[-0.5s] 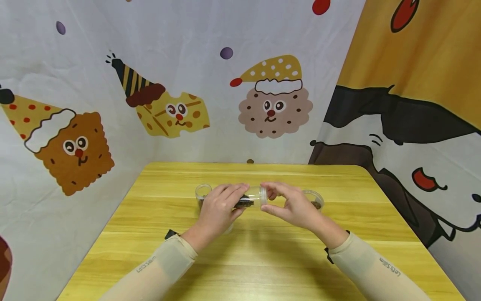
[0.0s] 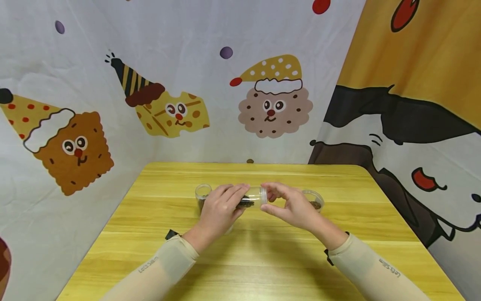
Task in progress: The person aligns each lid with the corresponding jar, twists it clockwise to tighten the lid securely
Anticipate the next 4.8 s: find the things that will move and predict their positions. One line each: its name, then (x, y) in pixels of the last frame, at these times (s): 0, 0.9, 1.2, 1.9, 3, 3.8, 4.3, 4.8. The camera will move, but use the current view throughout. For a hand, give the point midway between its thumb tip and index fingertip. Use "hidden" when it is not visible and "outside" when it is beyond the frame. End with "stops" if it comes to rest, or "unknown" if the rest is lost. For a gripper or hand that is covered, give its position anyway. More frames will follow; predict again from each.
clear jar with dark contents: (247, 198) (244, 201) (243, 202) (244, 202) (248, 195) (252, 192) (257, 190) (261, 190)
translucent round lid: (264, 196) (259, 196) (257, 196) (256, 193) (254, 185) (254, 181) (259, 180) (262, 180)
left hand: (249, 196) (248, 201) (248, 202) (249, 201) (253, 195) (257, 192) (262, 191) (265, 190)
right hand: (262, 198) (262, 199) (261, 199) (263, 198) (275, 198) (276, 200) (277, 201) (275, 206)

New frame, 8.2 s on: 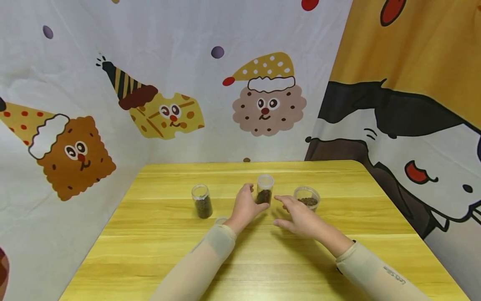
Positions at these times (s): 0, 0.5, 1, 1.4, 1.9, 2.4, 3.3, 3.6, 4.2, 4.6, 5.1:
left hand: (262, 195) (257, 194) (257, 198) (256, 201) (252, 203) (243, 206) (220, 211) (214, 212) (198, 214) (191, 211) (189, 211)
right hand: (276, 210) (276, 210) (276, 210) (275, 209) (272, 209) (271, 208) (268, 208) (265, 208) (261, 207) (259, 209) (253, 210)

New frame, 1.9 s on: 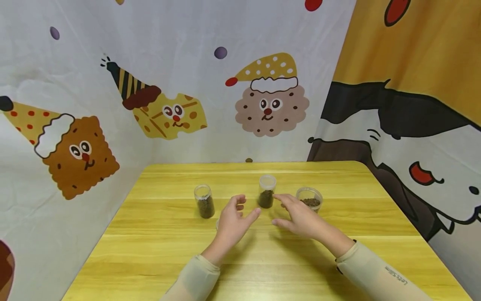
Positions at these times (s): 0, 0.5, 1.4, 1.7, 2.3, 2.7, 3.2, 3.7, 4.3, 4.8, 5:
left hand: (254, 204) (245, 206) (222, 211) (217, 212) (200, 214) (193, 211) stops
right hand: (275, 209) (274, 209) (270, 208) (268, 208) (264, 208) (261, 209) (255, 210) (250, 210) (241, 212) (232, 216) (230, 218)

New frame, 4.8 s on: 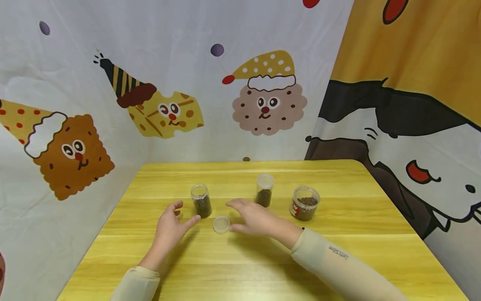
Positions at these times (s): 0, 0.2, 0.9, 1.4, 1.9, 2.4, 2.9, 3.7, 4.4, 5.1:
clear jar with dark contents: (201, 201) (201, 201) (201, 201) (202, 199) (201, 199) (201, 199) (201, 199) (201, 198) (201, 194) (212, 195)
translucent round lid: (221, 224) (221, 224) (221, 224) (221, 224) (220, 224) (219, 225) (219, 225) (220, 223) (235, 211) (249, 195)
left hand: (190, 211) (191, 211) (195, 206) (200, 204) (200, 203) (203, 204) (205, 203) (206, 204) (205, 197) (213, 197)
right hand: (229, 216) (227, 217) (221, 224) (218, 231) (219, 231) (218, 231) (218, 232) (219, 228) (231, 211) (247, 196)

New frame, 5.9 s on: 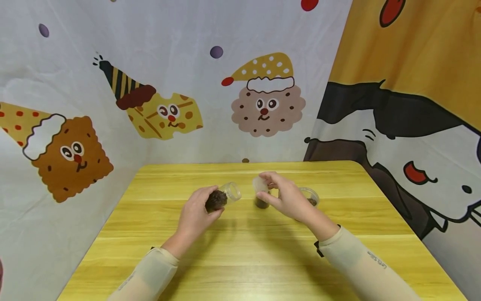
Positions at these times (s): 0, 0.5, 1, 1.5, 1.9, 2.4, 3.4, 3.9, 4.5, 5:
clear jar with dark contents: (222, 197) (233, 198) (239, 198) stops
translucent round lid: (260, 186) (257, 188) (255, 191) (254, 194) (253, 196) stops
left hand: (221, 200) (231, 199) (237, 200) stops
right hand: (259, 186) (257, 188) (256, 191) (254, 195) stops

